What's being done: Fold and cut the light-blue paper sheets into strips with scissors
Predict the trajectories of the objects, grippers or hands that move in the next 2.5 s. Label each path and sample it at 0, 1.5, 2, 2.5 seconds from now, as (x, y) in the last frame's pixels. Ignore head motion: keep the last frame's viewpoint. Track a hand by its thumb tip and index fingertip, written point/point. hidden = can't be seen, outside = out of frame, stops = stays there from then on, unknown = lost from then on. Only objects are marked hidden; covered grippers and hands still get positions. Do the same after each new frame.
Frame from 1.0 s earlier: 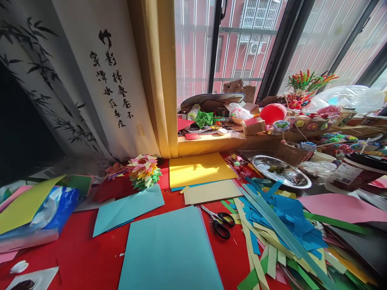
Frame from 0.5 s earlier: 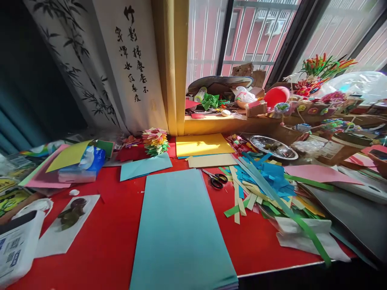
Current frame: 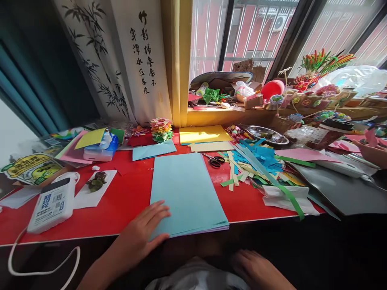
large light-blue paper sheet: (184, 191) (174, 202) (178, 198) (175, 196)
left hand: (164, 237)/(172, 221) (215, 215)/(214, 205) unknown

